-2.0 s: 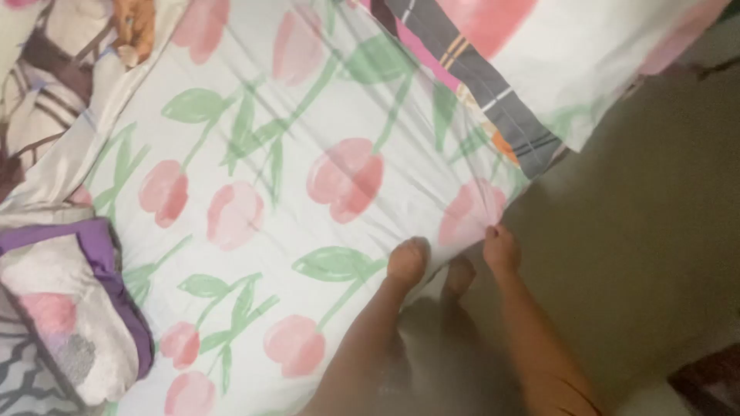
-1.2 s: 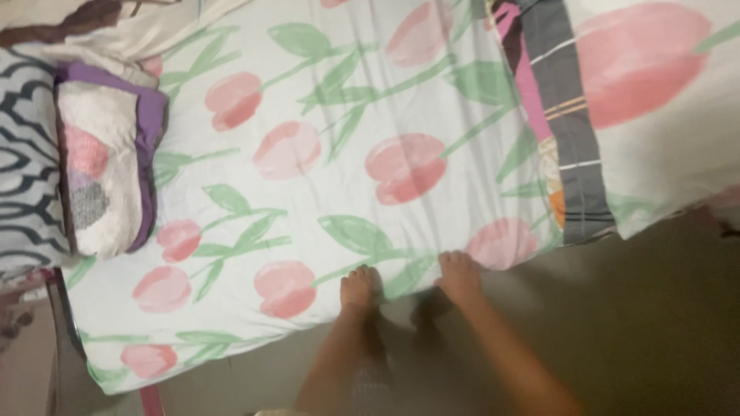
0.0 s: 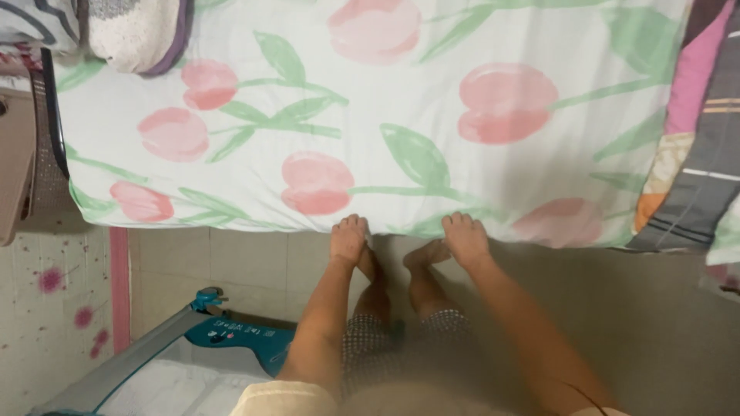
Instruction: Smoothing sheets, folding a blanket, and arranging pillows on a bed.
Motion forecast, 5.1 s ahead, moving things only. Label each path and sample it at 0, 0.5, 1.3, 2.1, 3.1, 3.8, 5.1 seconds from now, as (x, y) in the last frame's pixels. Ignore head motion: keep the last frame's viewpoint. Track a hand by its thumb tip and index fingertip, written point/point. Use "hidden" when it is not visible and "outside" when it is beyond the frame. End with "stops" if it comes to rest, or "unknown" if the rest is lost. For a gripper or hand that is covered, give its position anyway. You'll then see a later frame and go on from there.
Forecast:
tulip-print bed sheet: (370, 116) (347, 128) (315, 134) (305, 108) (300, 103) (289, 101) (251, 118)
left hand: (363, 240)/(360, 225) (356, 232)/(359, 229) (288, 232)/(287, 228) (281, 223)/(282, 222) (257, 194)/(258, 188) (241, 151)/(242, 146) (174, 173)/(175, 165)
right hand: (448, 240)/(450, 225) (446, 239)/(443, 235) (354, 232)/(353, 212) (363, 219)/(362, 217) (307, 157)/(310, 152) (289, 125)/(291, 120) (225, 158)/(225, 151)

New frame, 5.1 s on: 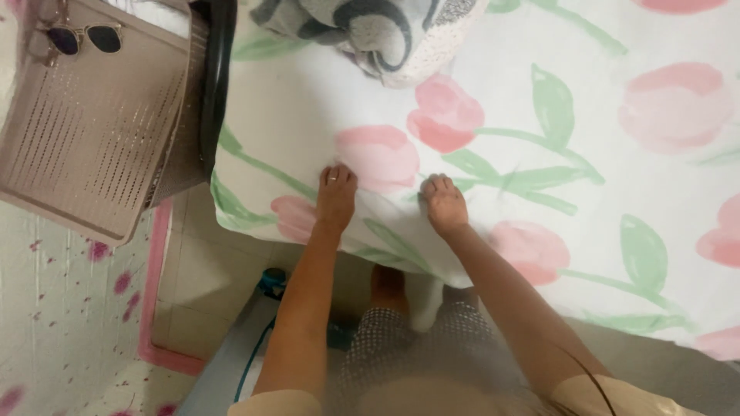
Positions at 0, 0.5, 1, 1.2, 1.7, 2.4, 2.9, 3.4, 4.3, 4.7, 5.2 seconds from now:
tulip-print bed sheet: (497, 173) (500, 167) (482, 171) (478, 170) (476, 168) (445, 123) (428, 120) (420, 116) (419, 108) (427, 108) (400, 110)
left hand: (349, 188)/(350, 177) (368, 227)/(359, 199) (347, 233)/(348, 226) (344, 237)/(346, 227) (314, 216)/(312, 201) (272, 176)/(273, 182) (273, 179)/(269, 187) (271, 183)/(278, 187) (268, 176)/(274, 179) (275, 167)/(278, 168) (274, 170)/(269, 170)
right hand: (431, 197)/(429, 188) (402, 225)/(411, 212) (389, 238)/(393, 225) (385, 247)/(384, 234) (357, 211)/(359, 201) (306, 173)/(276, 147) (310, 168)/(276, 140) (312, 171)/(280, 132) (314, 166)/(289, 126) stops

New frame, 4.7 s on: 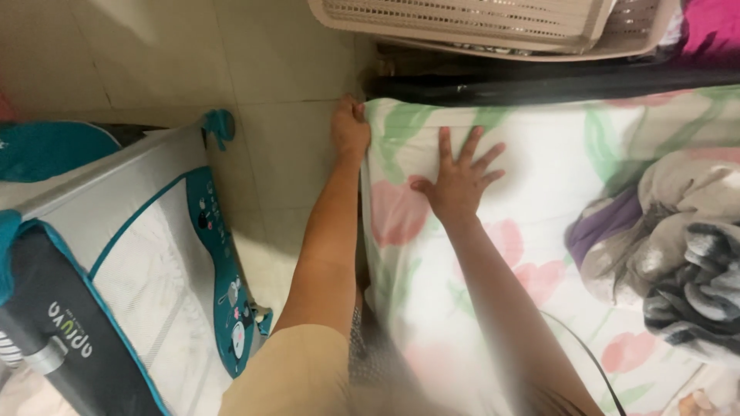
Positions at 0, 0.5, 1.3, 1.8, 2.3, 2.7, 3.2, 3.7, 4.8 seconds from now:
tulip-print bed sheet: (543, 266) (543, 265) (610, 342) stops
grey and black patterned blanket: (697, 287) (697, 287) (697, 287) (697, 287) (697, 287) (697, 287) outside outside outside
left hand: (357, 105)/(358, 108) (365, 124)/(358, 114) (409, 245)/(380, 204) outside outside outside outside unknown
right hand: (410, 183)/(445, 125) (410, 181)/(442, 121) (494, 363)/(512, 333) outside outside outside outside outside outside

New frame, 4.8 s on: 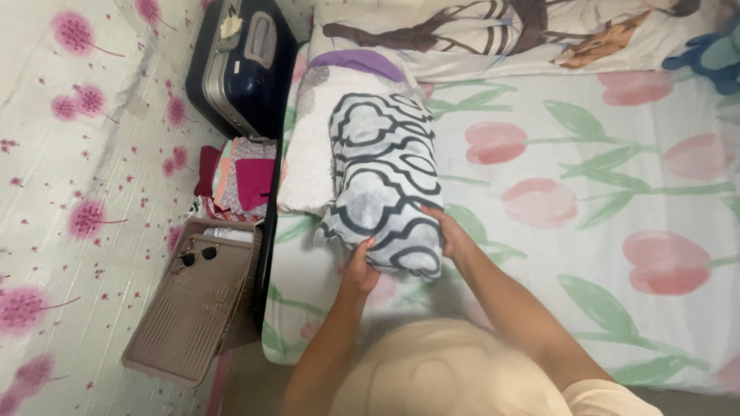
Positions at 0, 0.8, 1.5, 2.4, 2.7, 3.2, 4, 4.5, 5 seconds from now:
grey and black patterned blanket: (385, 183) (390, 210) (410, 182) (405, 194) (406, 206) (401, 219) (377, 193) (362, 122) (357, 141)
left hand: (372, 239)/(377, 226) (344, 199)/(372, 204) (387, 222)/(395, 209) (348, 176)/(374, 175) (351, 176)/(374, 176) (353, 186)/(372, 184) (337, 157)/(353, 156) (302, 88)/(320, 99) (357, 130)/(328, 109)
right hand: (422, 204)/(410, 210) (424, 235)/(420, 220) (460, 203)/(477, 176) (448, 226)/(447, 193) (446, 213)/(438, 203) (438, 195)/(438, 190) (398, 155)/(397, 156) (385, 86)/(375, 85) (400, 97)/(404, 105)

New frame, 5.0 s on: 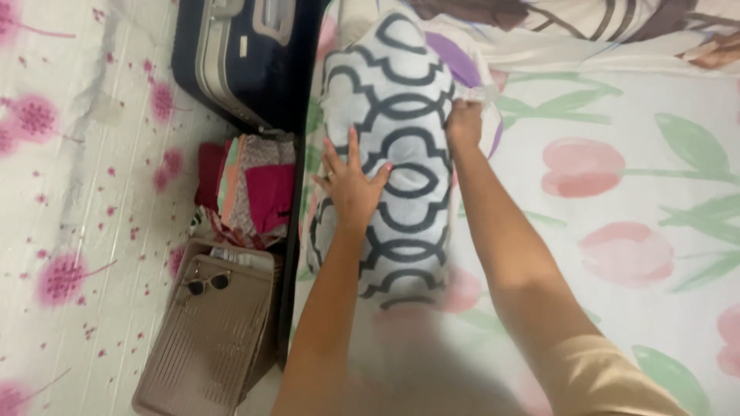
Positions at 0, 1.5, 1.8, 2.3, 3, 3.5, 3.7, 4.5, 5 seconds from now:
grey and black patterned blanket: (387, 168) (379, 164) (374, 171) (362, 183) (361, 174) (362, 204) (370, 197) stops
left hand: (392, 166)/(352, 129) (410, 215)/(380, 176) (397, 217)/(372, 180) (392, 232)/(360, 191) (393, 224)/(364, 182) (409, 282)/(391, 254) (440, 376)/(434, 342) outside/(426, 414) outside/(450, 410)
right hand: (457, 96)/(460, 104) (376, 140)/(389, 108) (376, 180)/(395, 142) (369, 286)/(389, 251) (375, 279)/(396, 243) (502, 409)/(517, 373) outside/(540, 414) outside outside

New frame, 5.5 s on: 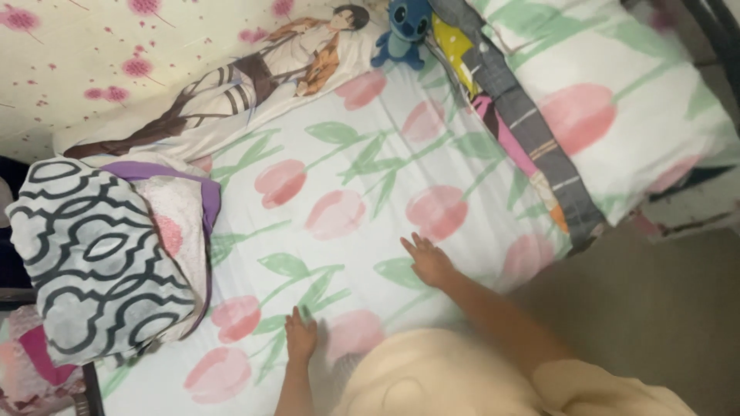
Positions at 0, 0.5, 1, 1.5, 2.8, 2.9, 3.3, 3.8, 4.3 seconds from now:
anime-print body pillow: (231, 90) (231, 90) (231, 90) (231, 90) (231, 90) (231, 90) (277, 71) (296, 72) (296, 72)
left hand: (314, 317)/(291, 302) (364, 241)/(342, 227) (343, 152)/(324, 142) (326, 114)/(312, 112) (333, 117)/(315, 114) stops
right hand: (416, 266)/(404, 237) (433, 179)/(427, 159) (388, 113)/(389, 95) (374, 105)/(375, 93) (322, 90)/(315, 86) (325, 79)/(319, 71) (324, 60)/(319, 58) (335, 59)/(332, 56) (403, 37)/(420, 21)

